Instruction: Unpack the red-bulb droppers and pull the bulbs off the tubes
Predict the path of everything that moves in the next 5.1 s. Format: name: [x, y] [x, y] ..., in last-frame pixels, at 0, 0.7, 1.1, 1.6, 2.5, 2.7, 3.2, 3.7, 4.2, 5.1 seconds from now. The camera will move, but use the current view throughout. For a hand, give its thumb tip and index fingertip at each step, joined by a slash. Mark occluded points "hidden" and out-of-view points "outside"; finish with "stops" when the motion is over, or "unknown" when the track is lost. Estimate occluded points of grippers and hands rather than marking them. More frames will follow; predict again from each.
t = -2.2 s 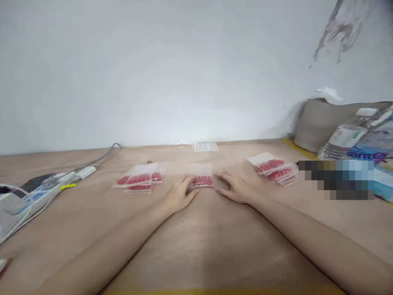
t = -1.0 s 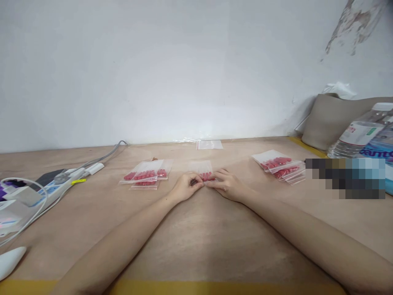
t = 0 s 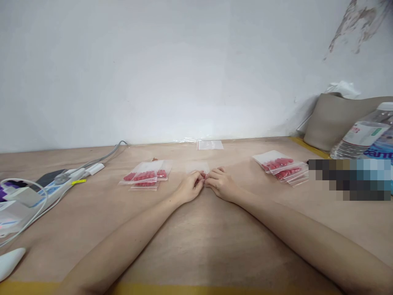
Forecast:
clear zip bag of droppers: [200, 168] [204, 176] [207, 178] [210, 180] [209, 181] [209, 181] [209, 181] [209, 181] [200, 178] [201, 177]
bunch of red-bulb droppers: hidden hidden hidden hidden hidden hidden [211, 177] [212, 175] [226, 167] [234, 171]
left hand: [204, 180]/[203, 185] [202, 178]/[202, 170] [201, 177]/[201, 173] [201, 181]/[199, 177] [205, 183]/[204, 176] [205, 183]/[204, 176] [204, 182]/[204, 174] [203, 181]/[203, 173] [192, 179]/[192, 171] [194, 180]/[194, 173]
right hand: [206, 182]/[207, 186] [217, 181]/[220, 185] [223, 175]/[218, 172] [222, 176]/[216, 175] [217, 179]/[214, 177] [216, 180]/[213, 178] [214, 181]/[213, 180] [215, 178]/[210, 175] [235, 163]/[233, 164] [237, 171]/[234, 168]

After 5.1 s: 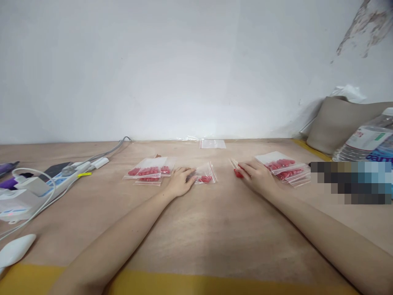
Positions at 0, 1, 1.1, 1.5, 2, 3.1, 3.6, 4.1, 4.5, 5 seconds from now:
clear zip bag of droppers: [203, 175] [205, 175] [206, 176] [208, 178] [209, 182] [204, 175] [204, 173] [198, 178] [186, 167] [178, 169]
pair of red-bulb droppers: [203, 179] [203, 179] [203, 179] [207, 183] [212, 185] [234, 160] [229, 166] [230, 170] [230, 168] [235, 165]
left hand: [196, 176]/[196, 170] [200, 179]/[200, 171] [201, 180]/[202, 173] [204, 183]/[205, 173] [204, 182]/[207, 173] [204, 183]/[198, 175] [204, 183]/[208, 172] [202, 174]/[199, 168] [200, 175]/[197, 163] [182, 165]/[182, 158]
right hand: [239, 170]/[236, 167] [240, 169]/[239, 167] [234, 173]/[231, 171] [217, 188]/[212, 183] [213, 189]/[211, 186] [243, 159]/[240, 157] [232, 173]/[227, 172] [233, 178]/[230, 175] [232, 180]/[229, 181] [231, 180]/[230, 181]

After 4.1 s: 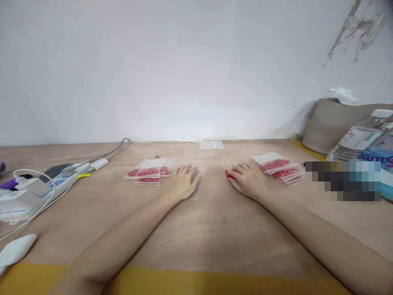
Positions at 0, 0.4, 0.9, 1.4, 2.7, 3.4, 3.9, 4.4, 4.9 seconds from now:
clear zip bag of droppers: [196, 178] [185, 167] [177, 169] stops
clear zip bag of droppers: [146, 168] [146, 168] [142, 166] [143, 168] [206, 170] [205, 168] [204, 167] [206, 179] [209, 186]
left hand: [201, 175]/[198, 168] [198, 175]/[196, 163] [181, 166]/[181, 158] [151, 176]/[153, 164] [202, 181]/[205, 178] [207, 180]/[206, 181] [207, 180]/[208, 183] [206, 179]/[207, 174] [206, 192]/[207, 178]
right hand: [230, 178]/[228, 175] [229, 179]/[227, 181] [229, 179]/[227, 181] [228, 179]/[223, 173] [216, 186]/[212, 178] [212, 180]/[207, 181] [212, 180]/[211, 183] [221, 190]/[221, 192] [219, 182]/[213, 177]

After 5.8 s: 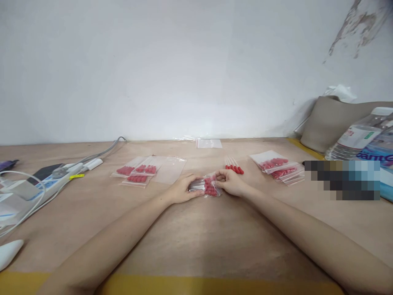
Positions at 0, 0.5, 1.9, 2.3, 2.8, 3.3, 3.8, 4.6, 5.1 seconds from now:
small bunch of red-bulb droppers: [209, 179] [224, 167] stops
red-bulb dropper: hidden hidden hidden hidden hidden hidden [208, 184] [229, 162] [214, 163]
right hand: [210, 185]/[212, 181] [232, 163]/[232, 161] [226, 171]/[222, 173] [218, 183]/[217, 183] [216, 191]/[207, 188] [213, 187]/[205, 186] [212, 186]/[208, 188] [238, 154]/[238, 152] [215, 170]/[211, 171]

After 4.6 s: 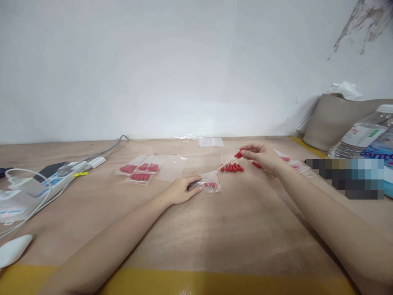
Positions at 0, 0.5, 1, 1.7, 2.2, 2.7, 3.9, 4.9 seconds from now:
clear zip bag of droppers: [208, 183] [206, 183] [205, 183] [200, 182] [202, 185] [199, 190] [176, 168] [176, 168]
clear zip bag of droppers: [150, 164] [150, 164] [150, 164] [150, 164] [150, 164] [150, 164] hidden [194, 186]
red-bulb dropper: [231, 160] [216, 162] stops
red-bulb dropper: [207, 185] [207, 185] [207, 185] [228, 155] [211, 162] [213, 164] stops
left hand: [201, 188]/[204, 178] [203, 189]/[204, 178] [202, 190]/[204, 179] [202, 196]/[203, 179] [202, 188]/[201, 183] [191, 183]/[189, 183] unknown
right hand: [241, 152]/[240, 150] [217, 169]/[212, 170] [219, 178]/[219, 179] [235, 149]/[237, 148] [210, 165]/[210, 166] [216, 171]/[216, 174] [219, 174]/[218, 175] [215, 183]/[214, 182]

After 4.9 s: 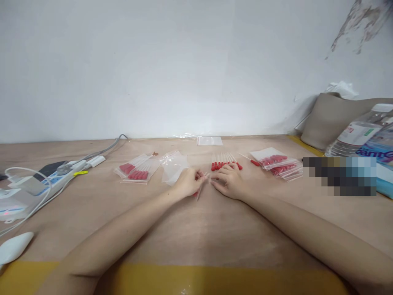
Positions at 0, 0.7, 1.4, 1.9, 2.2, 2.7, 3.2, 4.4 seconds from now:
clear zip bag of droppers: [192, 184] [195, 184] [195, 185] [188, 179] [188, 180] [194, 182] [196, 183] [205, 189]
left hand: [208, 176]/[204, 179] [207, 189]/[203, 190] [209, 186]/[203, 189] [206, 187]/[207, 189] [205, 187]/[206, 191] [204, 182]/[207, 185] [184, 174]/[186, 164] [204, 203]/[208, 179]
right hand: [213, 181]/[212, 180] [209, 185]/[204, 185] [208, 184]/[208, 187] [209, 184]/[209, 188] [210, 188]/[212, 192] [214, 196]/[212, 198] [210, 187]/[210, 185] [209, 186]/[208, 182]

